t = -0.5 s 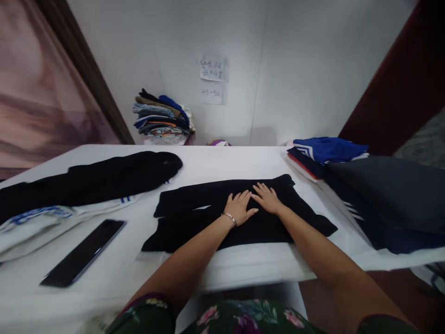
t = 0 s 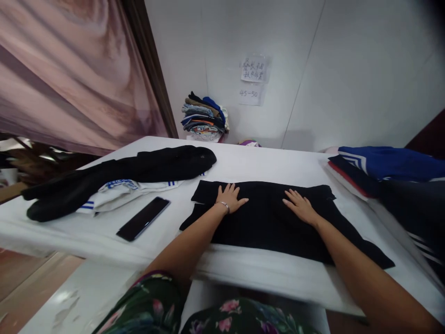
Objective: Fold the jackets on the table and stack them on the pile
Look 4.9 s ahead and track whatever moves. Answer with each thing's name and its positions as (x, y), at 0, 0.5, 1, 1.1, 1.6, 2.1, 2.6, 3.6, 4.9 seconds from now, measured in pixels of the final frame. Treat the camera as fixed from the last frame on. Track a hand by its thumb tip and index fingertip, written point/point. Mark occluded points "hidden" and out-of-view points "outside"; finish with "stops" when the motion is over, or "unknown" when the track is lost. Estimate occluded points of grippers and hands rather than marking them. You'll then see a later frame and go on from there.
black and white jacket: (268, 218) (268, 218) (268, 218) (268, 218) (268, 218) (260, 208) (262, 209) (253, 214) (266, 216)
left hand: (249, 198)/(240, 188) (243, 193)/(235, 188) (219, 203)/(212, 192) (227, 201)/(220, 191) (282, 214)/(291, 206) (280, 207)/(284, 203) (278, 212)/(284, 205) (277, 215)/(285, 206) (206, 190)/(207, 201)
right hand: (285, 200)/(284, 192) (272, 207)/(273, 195) (276, 208)/(277, 194) (277, 213)/(279, 196) (344, 248)/(336, 226) (366, 249)/(356, 236) (338, 213)/(335, 200) (296, 196)/(298, 187) (273, 210)/(273, 196)

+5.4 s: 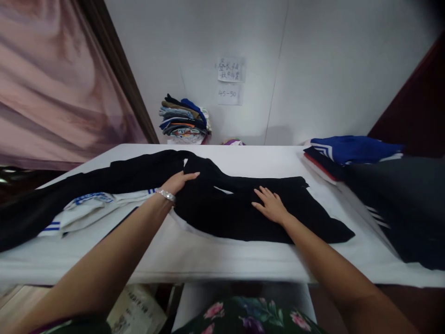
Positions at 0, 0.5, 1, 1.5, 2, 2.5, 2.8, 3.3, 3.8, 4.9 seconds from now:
black and white jacket: (250, 208) (277, 200) (284, 210) (287, 207) stops
left hand: (202, 174)/(201, 175) (289, 159)/(286, 155) unknown
right hand: (253, 203)/(254, 190) (277, 184)/(276, 172) (317, 182)/(300, 182) (316, 195)/(310, 190) (315, 194)/(314, 175) (281, 188)/(286, 170) (302, 193)/(305, 186) (295, 186)/(299, 178) (290, 181)/(293, 175) (331, 221)/(333, 213)

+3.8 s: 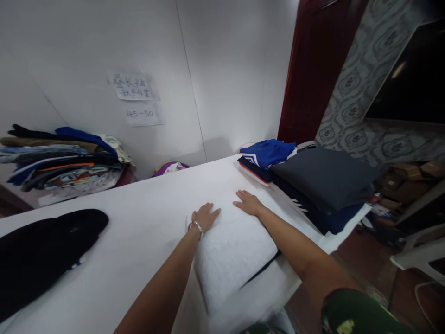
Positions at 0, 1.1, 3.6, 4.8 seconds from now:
left hand: (218, 209)/(214, 204) (208, 241)/(195, 234) unknown
right hand: (234, 203)/(236, 193) (276, 231)/(275, 219) (263, 240)/(257, 236) (273, 252)/(266, 243)

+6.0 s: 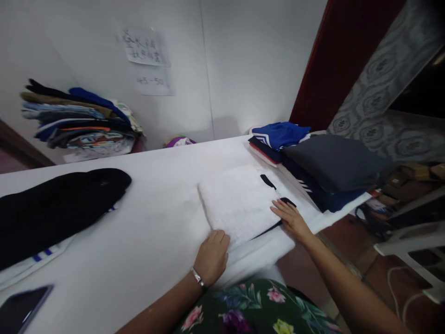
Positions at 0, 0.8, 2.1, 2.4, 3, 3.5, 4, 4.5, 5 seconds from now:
left hand: (221, 252)/(228, 248) (201, 180)/(203, 184) (203, 181)/(204, 186) (203, 181)/(203, 186) (204, 181)/(203, 186) (208, 180)/(206, 179) (224, 187)/(224, 183) (214, 187)/(209, 182) (216, 204)/(213, 202)
right hand: (284, 216)/(269, 207) (239, 243)/(228, 225) (237, 169)/(240, 167) (237, 172)/(242, 167) (246, 165)/(249, 161) (244, 176)/(246, 170) (267, 170)/(264, 170) (293, 204)/(294, 197) (286, 207)/(281, 210)

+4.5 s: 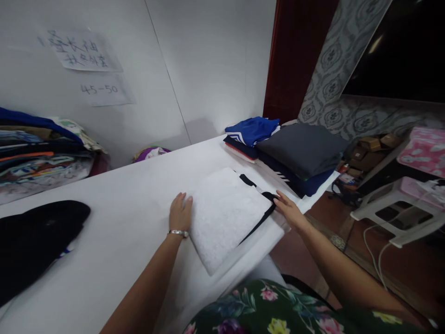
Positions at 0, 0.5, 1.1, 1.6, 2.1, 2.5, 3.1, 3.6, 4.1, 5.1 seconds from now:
black and white jacket: (226, 213) (223, 212) (222, 211) (219, 213) (206, 215) (205, 164) (255, 126) (254, 128) (247, 129) (247, 129)
black jacket: (35, 241) (35, 241) (35, 241) (35, 241) (35, 241) (35, 241) (35, 241) (35, 241) (35, 241) outside
left hand: (191, 198)/(186, 194) (195, 217)/(193, 214) (196, 218)/(188, 212) (189, 211)/(195, 211) (176, 220)/(182, 215) (178, 168)/(183, 164) (228, 184)/(225, 186) (226, 194)/(223, 195) (213, 211)/(213, 210) outside
right hand: (274, 199)/(274, 190) (267, 203)/(263, 207) (251, 207)/(250, 200) (246, 205)/(242, 203) (228, 195)/(221, 190) (235, 144)/(229, 140) (270, 120)/(280, 124) (261, 129)/(267, 121) (233, 189)/(227, 180) (208, 253)/(195, 247)

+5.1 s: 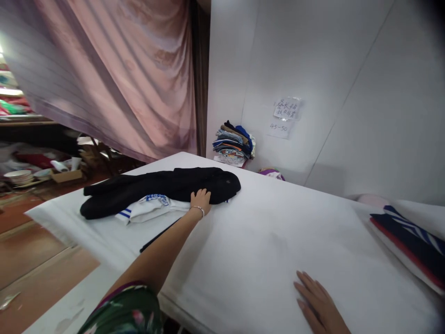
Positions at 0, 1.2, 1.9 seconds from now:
black jacket: (167, 186) (172, 166) (257, 216)
left hand: (210, 204)/(212, 193) (193, 139)/(191, 143) (351, 235)/(345, 242)
right hand: (300, 308)/(293, 284) (300, 309)/(295, 284) (359, 284)/(347, 268)

